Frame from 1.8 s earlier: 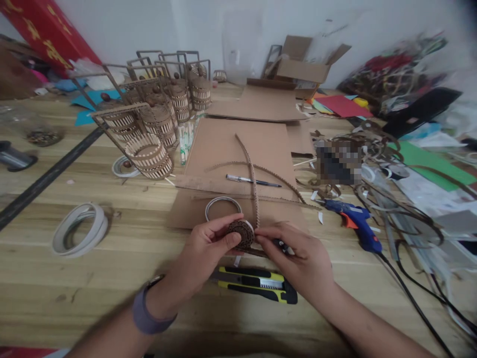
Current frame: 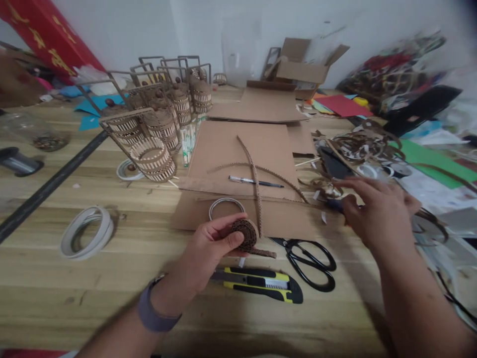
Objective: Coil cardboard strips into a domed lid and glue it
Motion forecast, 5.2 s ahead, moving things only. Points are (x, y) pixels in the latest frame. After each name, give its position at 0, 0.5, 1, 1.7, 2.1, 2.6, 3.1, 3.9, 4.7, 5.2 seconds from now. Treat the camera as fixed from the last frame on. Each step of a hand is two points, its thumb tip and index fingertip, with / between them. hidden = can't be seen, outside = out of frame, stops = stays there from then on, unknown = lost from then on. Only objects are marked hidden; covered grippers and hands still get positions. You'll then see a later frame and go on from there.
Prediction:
coiled cardboard disc: (244, 235) (240, 231) (250, 240) (253, 250) (262, 282) (254, 278) (255, 273) (251, 262) (237, 233) (243, 231)
corrugated cardboard strip: (254, 176) (254, 176) (254, 176) (254, 176) (254, 176) (254, 176) (261, 174) (273, 164) stops
corrugated cardboard strip: (268, 200) (268, 200) (268, 200) (268, 200) (268, 200) (268, 200) hidden hidden (309, 216) (343, 220)
left hand: (250, 233)/(247, 214) (246, 231)/(243, 211) (252, 238)/(252, 218) (252, 251)/(259, 231) (258, 262)/(275, 269) (276, 315)/(269, 296) (272, 304)/(269, 286) (263, 286)/(265, 271) (237, 225)/(246, 221) (238, 225)/(254, 227)
right hand: (342, 191)/(335, 190) (275, 253)/(276, 246) (271, 241)/(270, 246) (263, 244)/(274, 248) (278, 284)/(257, 269) (270, 295)/(257, 281) (266, 221)/(257, 221) (245, 194)/(242, 193) (263, 223)/(250, 218) (270, 225)/(252, 210)

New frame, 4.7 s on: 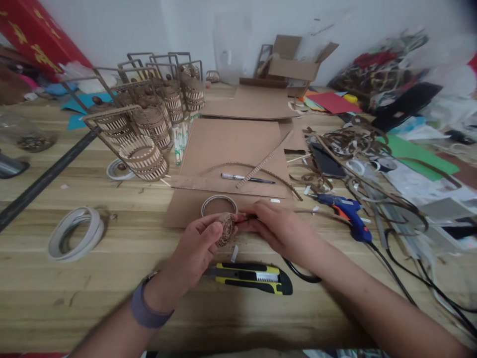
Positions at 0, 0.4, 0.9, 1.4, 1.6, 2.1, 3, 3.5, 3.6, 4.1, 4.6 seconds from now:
coiled cardboard disc: (226, 229) (232, 227) (230, 233) (231, 233) (232, 234) (223, 235) (232, 225) (230, 229) (229, 230) (230, 230) (225, 240)
corrugated cardboard strip: (297, 211) (325, 212) (312, 214) (313, 214) (314, 217) (307, 219) (274, 201) (266, 194) (265, 194) (272, 194) (254, 189)
left hand: (225, 221)/(236, 217) (228, 221)/(245, 223) (224, 222)/(236, 241) (225, 223)/(238, 241) (227, 223)/(238, 239) (233, 233)/(239, 227) (229, 235)/(230, 205) (234, 244)/(231, 207) (231, 249)/(234, 209) (230, 254)/(237, 204) (232, 257)/(233, 205)
right hand: (254, 219)/(241, 214) (258, 220)/(241, 207) (243, 233)/(228, 218) (242, 235)/(226, 219) (242, 236)/(227, 220) (238, 237)/(226, 219) (251, 235)/(234, 226) (251, 237)/(233, 227) (249, 235)/(232, 229) (253, 239)/(234, 231) (246, 241)/(233, 233)

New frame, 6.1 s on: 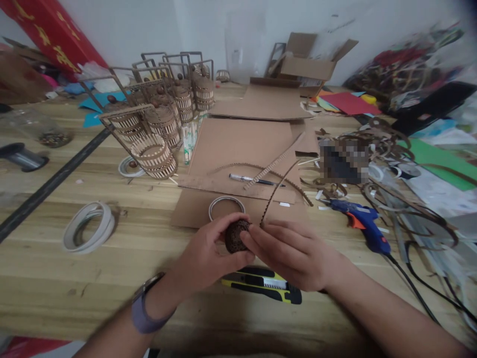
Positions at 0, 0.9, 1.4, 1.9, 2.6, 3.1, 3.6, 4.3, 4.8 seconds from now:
coiled cardboard disc: (238, 237) (234, 226) (229, 216) (240, 252) (236, 242) (243, 249) (247, 252) (242, 232) (239, 233)
corrugated cardboard strip: (281, 182) (283, 191) (270, 158) (327, 259) (331, 239) (346, 258) (351, 245) (347, 258) (347, 256)
thin white tape roll: (227, 209) (227, 209) (230, 209) (233, 210) (227, 202) (233, 208) (235, 207) (218, 200) (218, 200)
left hand: (254, 257)/(250, 221) (248, 243)/(243, 210) (238, 229)/(232, 200) (248, 280)/(254, 241) (248, 262)/(245, 226) (253, 272)/(252, 231) (262, 287)/(257, 236) (251, 252)/(248, 215) (250, 251)/(247, 214)
right hand: (261, 250)/(245, 242) (242, 232)/(242, 224) (239, 232)/(231, 224) (258, 214)/(245, 210) (271, 205)/(261, 192) (256, 212)/(254, 221) (266, 207)/(259, 210) (263, 226)/(257, 220) (254, 234)/(253, 224)

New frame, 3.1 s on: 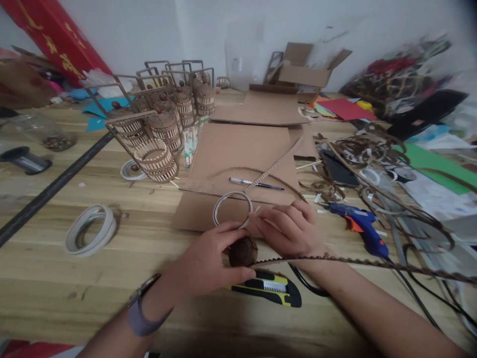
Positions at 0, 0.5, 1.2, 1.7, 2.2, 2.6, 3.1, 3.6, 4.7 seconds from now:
coiled cardboard disc: (243, 252) (247, 254) (242, 234) (239, 235) (238, 237) (240, 238) (242, 239) (243, 245) (239, 238)
corrugated cardboard strip: (343, 260) (347, 246) (344, 259) (343, 257) (338, 272) (338, 280) (331, 292) (335, 293) (319, 296)
thin white tape roll: (233, 211) (235, 210) (218, 202) stops
small white tape piece: hidden hidden (257, 227) (251, 232) (249, 231) (248, 232) (249, 231) (251, 236) (247, 231)
left hand: (253, 274)/(251, 233) (262, 289)/(256, 238) (251, 254)/(248, 218) (250, 253)/(246, 216) (250, 252)/(247, 218) (249, 250)/(247, 218) (247, 248)/(251, 221) (250, 256)/(250, 225) (245, 244)/(247, 222)
right hand: (256, 215)/(253, 223) (265, 209)/(258, 212) (262, 228)/(256, 222) (254, 235)/(253, 226) (247, 239)/(249, 227) (249, 242)/(247, 226) (248, 243)/(240, 218) (252, 247)/(239, 218) (253, 238)/(250, 243)

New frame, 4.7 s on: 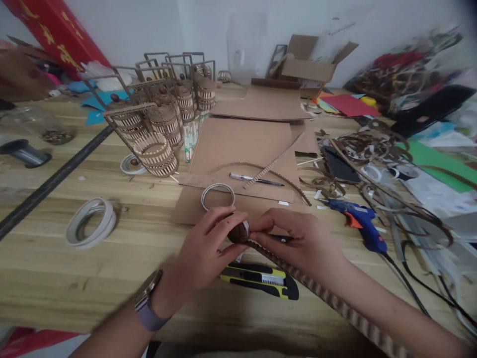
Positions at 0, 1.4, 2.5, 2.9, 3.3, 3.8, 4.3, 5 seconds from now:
coiled cardboard disc: (238, 232) (237, 231) (239, 235) (242, 234) (241, 232) (239, 231) (238, 228) (254, 248)
corrugated cardboard strip: (317, 288) (294, 289) (316, 288) (326, 297) (332, 299) (332, 293) (339, 274) (343, 219)
small white tape piece: (246, 226) (244, 223) (319, 200) (340, 193) hidden hidden hidden hidden
left hand: (244, 238)/(247, 217) (243, 237)/(245, 214) (239, 242)/(244, 216) (239, 242)/(247, 217) (239, 242)/(244, 216) (240, 241)/(244, 214) (244, 241)/(243, 212) (249, 252)/(262, 233)
right hand: (252, 233)/(249, 238) (257, 230)/(245, 234) (286, 206)/(285, 211) (337, 197)/(337, 194) (339, 188)/(328, 185) (341, 182)/(334, 177) (281, 262)/(280, 262) (264, 235)/(271, 239)

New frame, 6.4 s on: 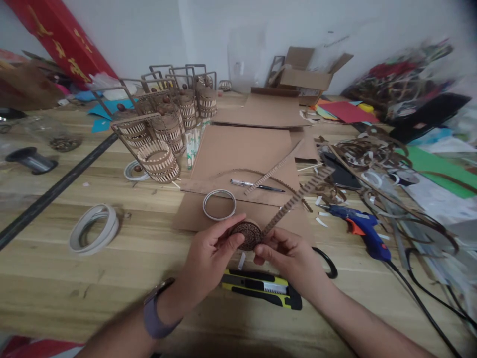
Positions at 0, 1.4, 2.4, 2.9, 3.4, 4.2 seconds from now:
coiled cardboard disc: (245, 236) (251, 245) (252, 243) (252, 233) (247, 237) (239, 232)
corrugated cardboard strip: (294, 200) (278, 205) (275, 225) (285, 215) (279, 226) (271, 226)
left hand: (241, 234)/(246, 217) (250, 246)/(253, 231) (245, 244)/(254, 238) (255, 251)/(248, 211) (242, 244)/(256, 223) (236, 239)/(245, 216)
right hand: (250, 245)/(258, 248) (263, 238)/(272, 254) (258, 246)/(266, 261) (256, 237)/(262, 251) (254, 242)/(259, 254) (305, 205)/(296, 223)

